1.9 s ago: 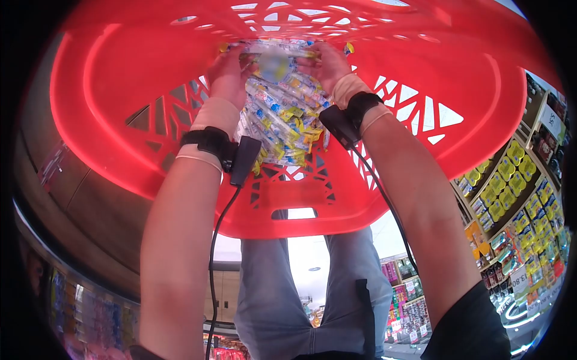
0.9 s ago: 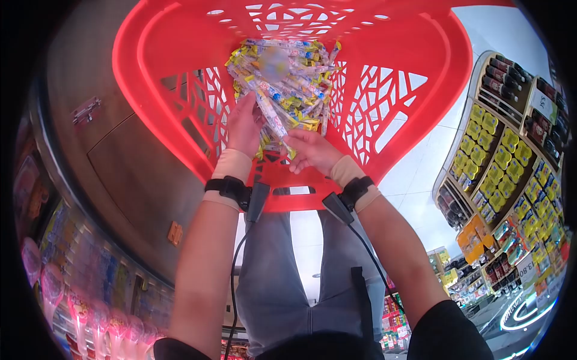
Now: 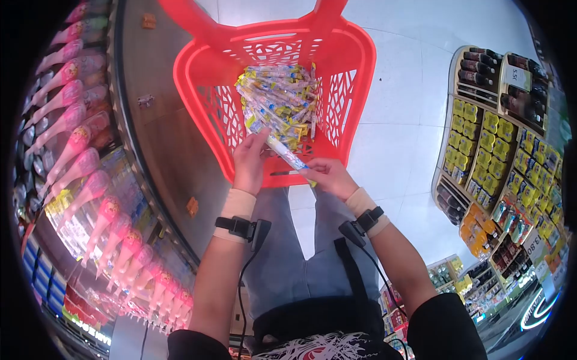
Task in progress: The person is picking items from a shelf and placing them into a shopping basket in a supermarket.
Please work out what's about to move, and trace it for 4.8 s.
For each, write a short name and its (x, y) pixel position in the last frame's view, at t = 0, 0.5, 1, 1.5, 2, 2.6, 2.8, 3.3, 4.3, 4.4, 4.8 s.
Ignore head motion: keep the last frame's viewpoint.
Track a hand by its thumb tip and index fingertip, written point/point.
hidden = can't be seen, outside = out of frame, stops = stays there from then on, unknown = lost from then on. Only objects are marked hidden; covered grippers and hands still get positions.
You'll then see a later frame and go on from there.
long white candy stick pack with yellow ends: (282, 151) (336, 179) (414, 234) outside hidden hidden hidden hidden hidden hidden hidden
left hand: (265, 133)/(270, 131) (301, 185)/(298, 173) (375, 284)/(375, 253) outside unknown
right hand: (303, 171)/(303, 171) (374, 174)/(370, 176) (462, 200)/(437, 187) unknown

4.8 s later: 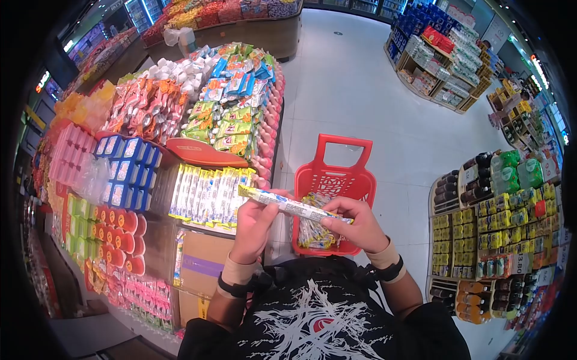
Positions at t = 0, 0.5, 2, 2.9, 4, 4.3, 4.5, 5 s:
long white candy stick pack with yellow ends: (293, 207) (302, 203) (193, 193) (195, 190) hidden hidden hidden hidden
left hand: (274, 205)/(283, 191) (283, 206)/(290, 188) (198, 194)/(192, 193) (199, 194)/(193, 194) (311, 211)/(308, 210) (320, 220)/(317, 222) (320, 223)/(317, 225) (318, 232)/(316, 234)
right hand: (324, 222)/(322, 215) (329, 215)/(332, 201) (347, 202)/(346, 202) (374, 196)/(371, 197) (394, 201)/(391, 203) (388, 206)/(386, 208) (380, 211)/(379, 214) (361, 213)/(360, 217)

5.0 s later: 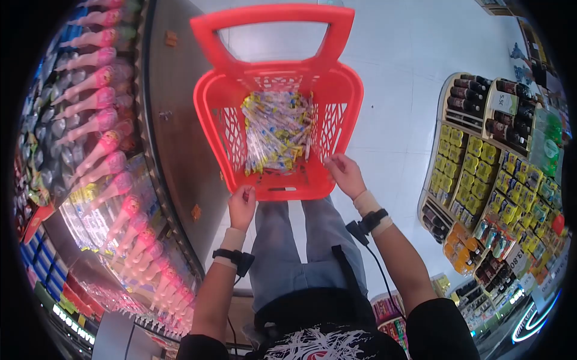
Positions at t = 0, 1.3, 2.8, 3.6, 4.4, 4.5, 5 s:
long white candy stick pack with yellow ends: hidden (289, 113) (289, 147) (297, 170) (331, 218) (335, 224) (341, 305)
left hand: (253, 190)/(252, 190) (279, 118)/(274, 110) (289, 153)/(292, 156) (296, 184)/(298, 180) (327, 246)/(328, 229) (330, 252)/(331, 234) (329, 326)/(337, 297)
right hand: (326, 159)/(327, 161) (300, 109)/(309, 106) (298, 124)/(293, 130) (296, 163)/(293, 163) (337, 220)/(328, 204) (344, 228)/(334, 211) (353, 320)/(340, 293)

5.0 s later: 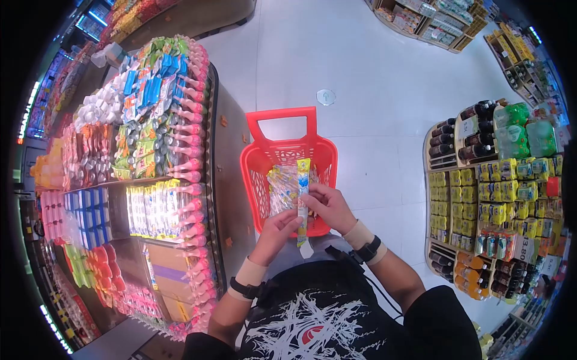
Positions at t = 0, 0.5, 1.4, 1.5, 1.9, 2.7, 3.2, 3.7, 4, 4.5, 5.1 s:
long white candy stick pack with yellow ends: (303, 202) (268, 212) (211, 235) (206, 238) (200, 240) (191, 260) (176, 252) (172, 246) (160, 231) (150, 218) (140, 214)
left hand: (301, 220)/(306, 212) (264, 234)/(272, 223) (218, 261)/(213, 240) (217, 266)/(210, 243) (208, 269)/(210, 253) (183, 258)/(186, 243) (155, 249)/(164, 237) (157, 245)/(162, 229) (162, 231)/(169, 217) (157, 228)/(160, 224) (146, 217)/(140, 216)
right hand: (305, 198)/(301, 193) (269, 212)/(265, 202) (205, 241)/(210, 226) (196, 247)/(204, 231) (193, 250)/(195, 234) (191, 268)/(190, 252) (201, 271)/(201, 254) (194, 264)/(191, 250) (185, 257)/(180, 252) (189, 247)/(183, 242) (233, 233)/(229, 228)

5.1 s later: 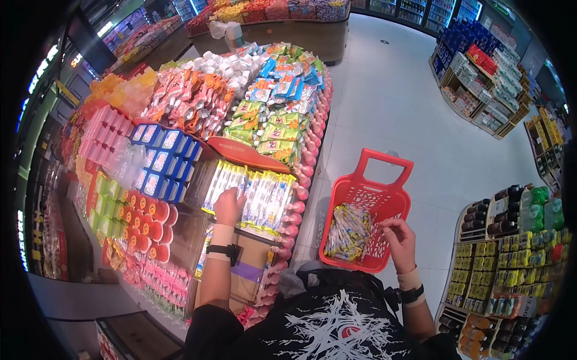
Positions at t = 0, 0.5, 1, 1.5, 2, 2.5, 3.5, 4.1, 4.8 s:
left hand: (244, 197)/(236, 193) (242, 197)/(236, 195) (238, 195)/(235, 194) (237, 202)/(232, 200) (242, 200)/(238, 200) (315, 213)/(311, 212) (347, 247)/(342, 250) (346, 243)/(343, 245) (344, 238)/(342, 237)
right hand: (386, 229)/(384, 224) (390, 230)/(389, 227) (387, 232)/(385, 229) (395, 235)/(393, 232) (414, 228)/(411, 225) (425, 227)/(422, 225) (406, 242)/(405, 241) (381, 244)/(382, 240) (365, 244)/(368, 241)

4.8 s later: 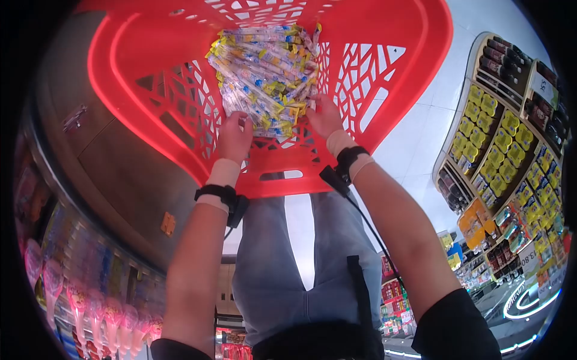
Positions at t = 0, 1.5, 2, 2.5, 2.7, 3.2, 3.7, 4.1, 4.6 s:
long white candy stick pack with yellow ends: hidden (283, 89) (279, 130) (285, 174) (297, 201) (350, 319) hidden hidden hidden
left hand: (248, 119)/(245, 115) (269, 92)/(262, 87) (273, 146)/(267, 141) (283, 198)/(282, 190) (292, 231)/(295, 216) (338, 339)/(347, 312) outside unknown
right hand: (308, 108)/(314, 97) (300, 90)/(301, 82) (300, 119)/(309, 98) (293, 155)/(285, 154) (305, 186)/(292, 183) (366, 325)/(346, 303) unknown

